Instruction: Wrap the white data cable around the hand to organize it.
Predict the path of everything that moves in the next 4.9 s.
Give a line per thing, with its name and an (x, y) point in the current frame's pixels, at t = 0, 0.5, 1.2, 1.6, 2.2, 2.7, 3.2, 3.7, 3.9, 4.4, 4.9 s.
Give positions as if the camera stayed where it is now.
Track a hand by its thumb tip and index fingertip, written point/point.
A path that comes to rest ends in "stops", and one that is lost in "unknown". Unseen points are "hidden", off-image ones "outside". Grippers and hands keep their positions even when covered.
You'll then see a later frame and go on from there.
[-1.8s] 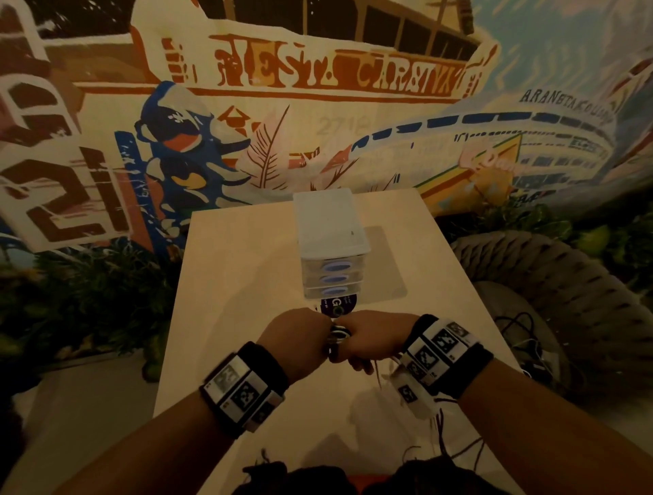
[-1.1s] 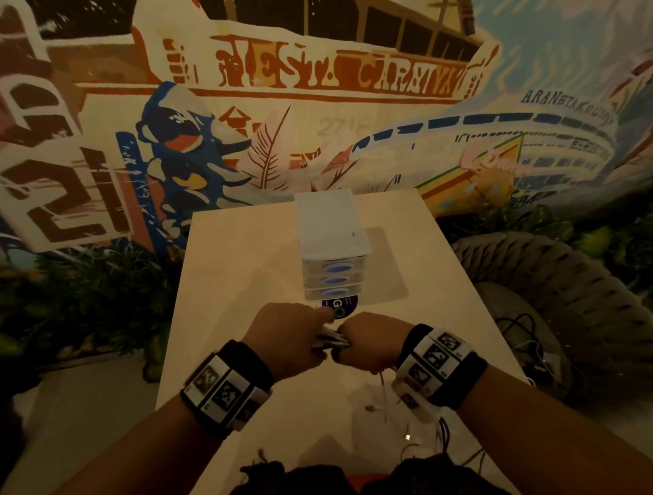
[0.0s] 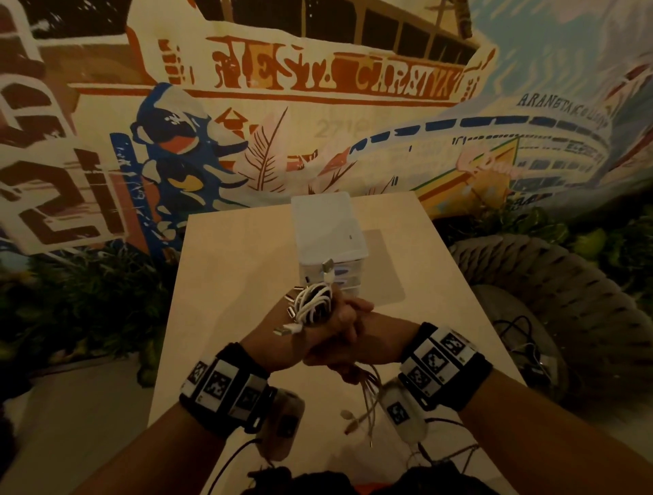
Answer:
bundle of white and black data cables: (311, 305) (267, 280) (336, 346) (339, 346) (340, 344) (335, 332) (336, 346) (330, 344) (332, 336) (332, 347) (335, 319)
left hand: (352, 303)/(353, 320) (307, 273)/(290, 289) (330, 338)/(342, 326) (333, 344)/(332, 334) (331, 343)/(317, 351) (332, 342)/(332, 313) (324, 355)/(314, 357) (323, 347)/(334, 301) (325, 339)/(322, 328) (329, 342)/(337, 292) (337, 357)/(334, 275)
right hand: (308, 353)/(313, 359) (344, 340)/(367, 364) (346, 329)/(353, 344) (346, 330)/(360, 346) (328, 377)/(337, 362) (319, 346)/(338, 356) (325, 382)/(325, 363) (331, 355)/(349, 371) (330, 357)/(343, 370) (324, 358)/(336, 363) (336, 344)/(336, 350)

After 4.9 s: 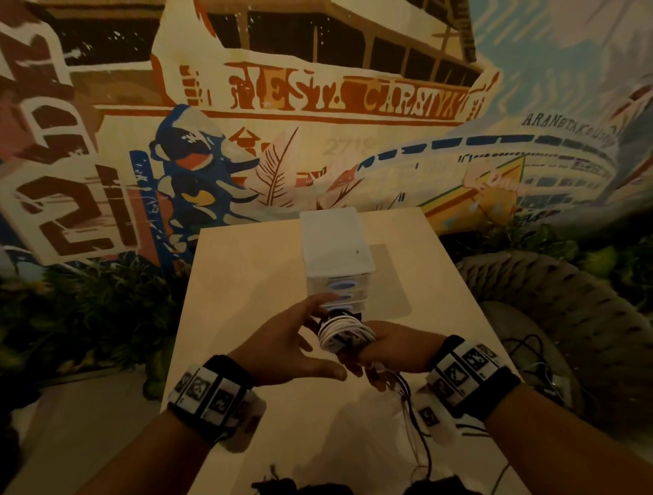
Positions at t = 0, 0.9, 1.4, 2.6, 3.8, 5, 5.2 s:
bundle of white and black data cables: (344, 334) (303, 305) (340, 335) (352, 377) (343, 361) (321, 328) (314, 319)
left hand: (346, 371)/(343, 290) (326, 290)/(327, 296) (345, 344)/(363, 320) (340, 365)/(332, 363) (349, 374)/(352, 315) (344, 326)/(354, 315) (340, 316)/(348, 321)
right hand: (345, 358)/(344, 364) (335, 363)/(330, 375) (334, 360)/(338, 380) (338, 374)/(335, 370) (345, 371)/(361, 378) (332, 377)/(322, 377) (332, 382)/(346, 402)

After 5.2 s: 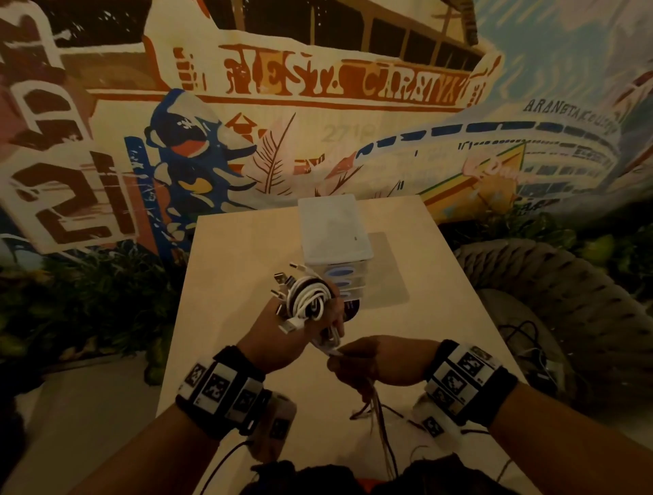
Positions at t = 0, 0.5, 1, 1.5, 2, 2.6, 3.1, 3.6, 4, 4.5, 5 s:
bundle of white and black data cables: (309, 301) (325, 329) (282, 302) (323, 312) (336, 318) (339, 323) (329, 319) (319, 293) (308, 291) (277, 271) (330, 314)
left hand: (334, 297)/(342, 302) (344, 334)/(347, 332) (316, 302)/(313, 295) (331, 325)/(342, 308) (337, 323)/(348, 314) (339, 329)/(332, 326) (331, 323)/(324, 313) (326, 322)/(311, 244) (341, 299)/(345, 291) (308, 267)/(304, 270) (334, 324)/(339, 294)
right hand: (327, 362)/(340, 382) (361, 376)/(379, 397) (383, 378)/(397, 406) (350, 310)/(351, 341) (346, 291)/(365, 321) (333, 346)/(344, 343) (327, 339)/(328, 339) (326, 315)/(339, 323) (309, 319)/(299, 308) (330, 312)/(336, 332) (344, 292)/(351, 313)

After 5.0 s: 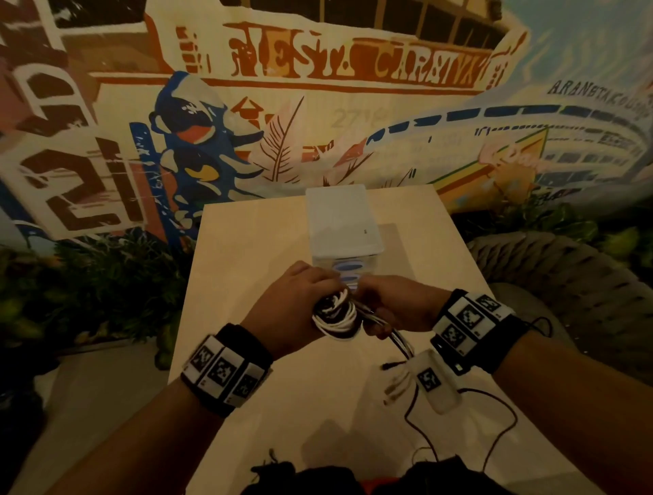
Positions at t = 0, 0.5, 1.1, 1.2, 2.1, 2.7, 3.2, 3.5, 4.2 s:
bundle of white and black data cables: (337, 313) (350, 331) (339, 324) (334, 314) (360, 271) (352, 282) (344, 290) (332, 302) (310, 282)
left hand: (340, 323)/(346, 292) (347, 328)/(341, 317) (344, 338)/(353, 301) (345, 341)/(345, 268) (330, 298)/(334, 324) (343, 302)/(333, 314) (347, 314)/(342, 269) (356, 319)/(362, 279) (340, 288)/(336, 281)
right hand: (351, 290)/(358, 313) (323, 351)/(330, 341) (337, 345)/(346, 350) (343, 334)/(353, 334) (357, 296)/(332, 286) (342, 303)/(334, 299) (339, 318)/(322, 305) (327, 334)/(300, 330) (343, 328)/(352, 349)

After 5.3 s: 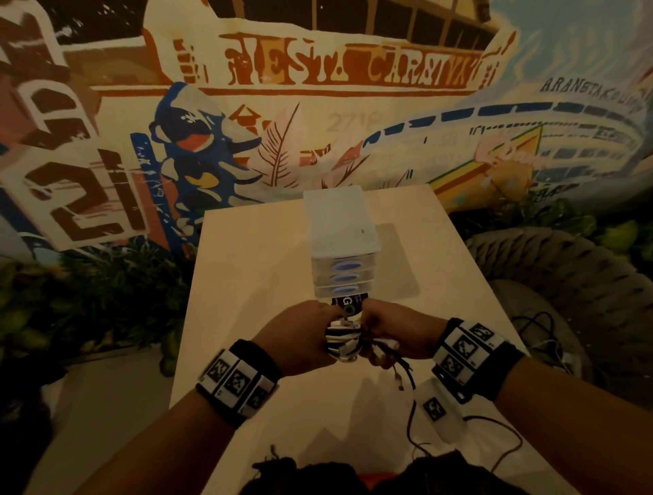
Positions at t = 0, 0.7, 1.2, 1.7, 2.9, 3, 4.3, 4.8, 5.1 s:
bundle of white and black data cables: (345, 338) (345, 350) (340, 360) (339, 305) (334, 310) (342, 323) (337, 335) (345, 311) (342, 310)
left hand: (347, 347)/(344, 330) (339, 357)/(327, 349) (327, 358)/(318, 366) (345, 337)/(329, 256) (348, 319)/(348, 306) (344, 327)/(352, 309) (329, 329)/(329, 331) (343, 342)/(321, 252) (347, 332)/(338, 279)
right hand: (359, 325)/(359, 345) (332, 379)/(339, 368) (335, 382)/(348, 377) (351, 332)/(353, 330) (341, 303)/(328, 332) (350, 291)/(332, 334) (336, 361)/(341, 345) (357, 337)/(354, 339) (350, 342)/(349, 341)

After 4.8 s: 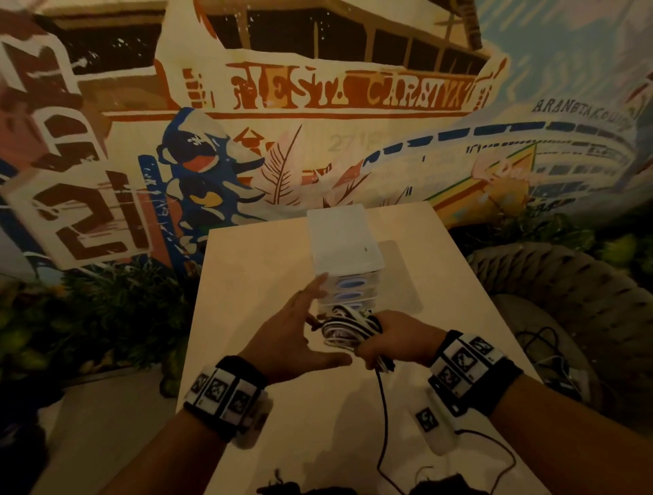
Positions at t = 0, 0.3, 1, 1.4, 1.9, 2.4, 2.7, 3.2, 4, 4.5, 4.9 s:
bundle of white and black data cables: (351, 330) (348, 329) (330, 315) (314, 306) (315, 302) (356, 328) (361, 325) (362, 349) (362, 350) (358, 339) (354, 351)
left hand: (350, 361)/(327, 272) (354, 351)/(344, 298) (354, 312)/(343, 302) (334, 294)/(327, 299) (338, 310)/(333, 289) (352, 344)/(367, 296) (356, 335)/(358, 315) (360, 352)/(367, 321) (364, 368)/(368, 330) (354, 362)/(353, 331) (349, 368)/(351, 343)
right hand: (363, 356)/(361, 358) (357, 361)/(356, 360) (338, 382)/(326, 364) (356, 399)/(371, 424) (391, 328)/(379, 349) (350, 336)/(351, 345) (354, 350)/(352, 343) (356, 371)/(349, 375) (359, 382)/(344, 342) (351, 361)/(347, 359) (349, 384)/(342, 361)

